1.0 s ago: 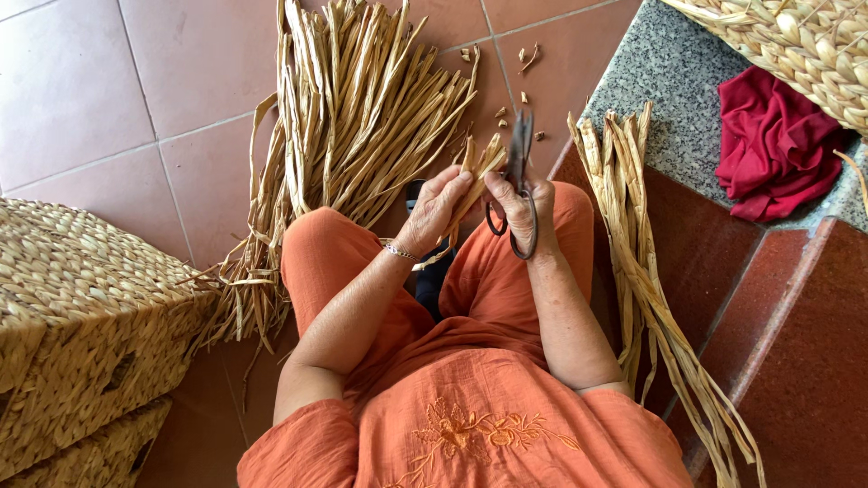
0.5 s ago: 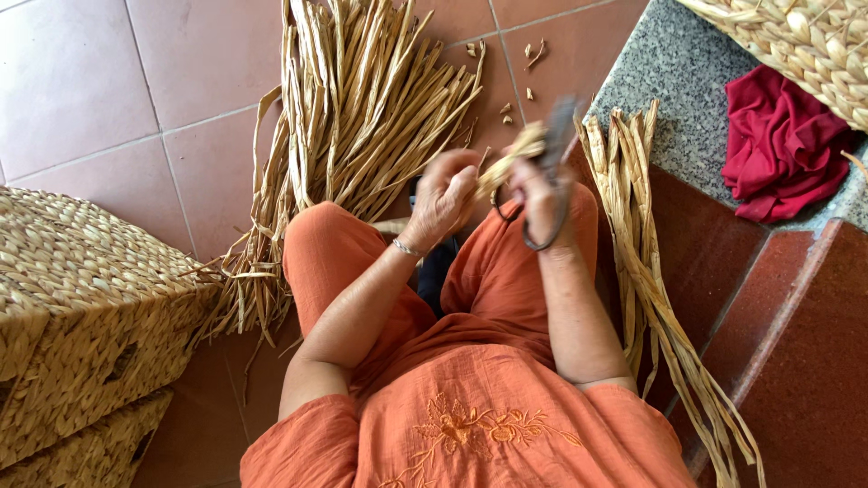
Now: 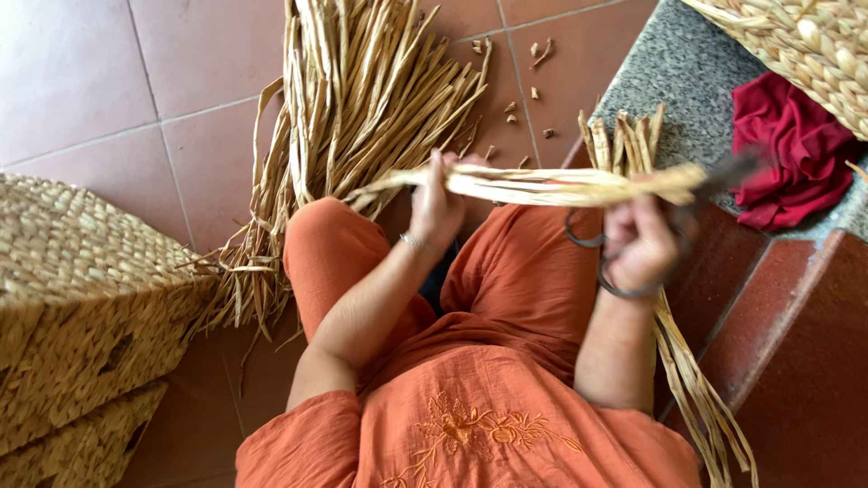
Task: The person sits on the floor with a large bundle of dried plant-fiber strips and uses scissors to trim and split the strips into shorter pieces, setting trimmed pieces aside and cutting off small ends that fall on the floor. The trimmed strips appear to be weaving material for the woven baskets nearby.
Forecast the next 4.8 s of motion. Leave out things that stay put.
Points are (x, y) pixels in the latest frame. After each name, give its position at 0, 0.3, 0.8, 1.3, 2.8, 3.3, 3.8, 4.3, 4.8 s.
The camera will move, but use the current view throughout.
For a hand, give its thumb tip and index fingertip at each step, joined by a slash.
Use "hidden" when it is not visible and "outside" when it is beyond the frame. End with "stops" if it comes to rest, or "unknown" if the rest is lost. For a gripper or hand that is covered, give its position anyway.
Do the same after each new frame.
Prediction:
dark metal scissors: (671, 214) (757, 282) (749, 283) (531, 255) (613, 162) (629, 171) (533, 191) (851, 294) outside
small bunch of long dried fiber strips: (522, 186) (552, 205) (512, 187) (382, 191) (442, 181) (442, 184) (481, 226) (668, 208) (720, 316)
left hand: (435, 150)/(460, 163) (382, 110)/(395, 111) (296, 47)/(310, 56) (341, 46)/(355, 56) (455, 183)/(460, 199) (457, 176)/(465, 189) (502, 195)/(515, 159) (464, 178)/(459, 173) (592, 152)/(599, 148)
right hand: (645, 189)/(643, 183) (762, 252)/(748, 245) (725, 275)/(730, 256) (520, 247)/(497, 213) (605, 158)/(607, 121) (644, 156)/(601, 155) (511, 189)/(506, 183) outside/(867, 247) outside

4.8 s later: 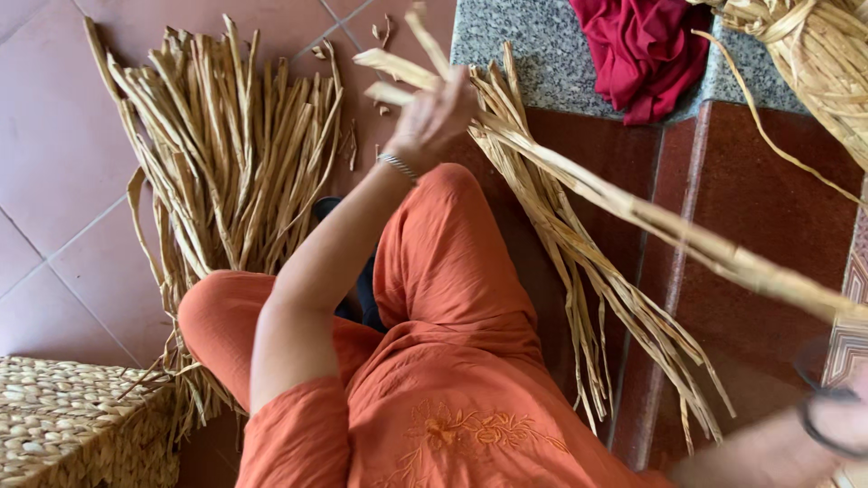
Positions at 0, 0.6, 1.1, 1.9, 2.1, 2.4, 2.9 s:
dark metal scissors: (834, 404) (678, 302) (557, 223) (391, 130) (388, 127) (390, 131) (386, 139)
small bunch of long dried fiber strips: (631, 210) (572, 233) hidden hidden hidden hidden hidden
handful of dried fiber strips: hidden hidden hidden hidden (164, 166) (186, 149) (224, 162)
left hand: (455, 100)/(460, 93) (520, 174)/(529, 160) (356, 121)/(358, 105) (195, 178)/(122, 179) (177, 180)/(150, 179) (205, 183)/(171, 171) (246, 175)/(236, 171)
right hand: outside/(858, 370) (823, 332)/(854, 313) (540, 228)/(535, 203) (380, 117)/(378, 128) (377, 117)/(378, 126) (371, 123)/(371, 126) (364, 128)/(365, 130)

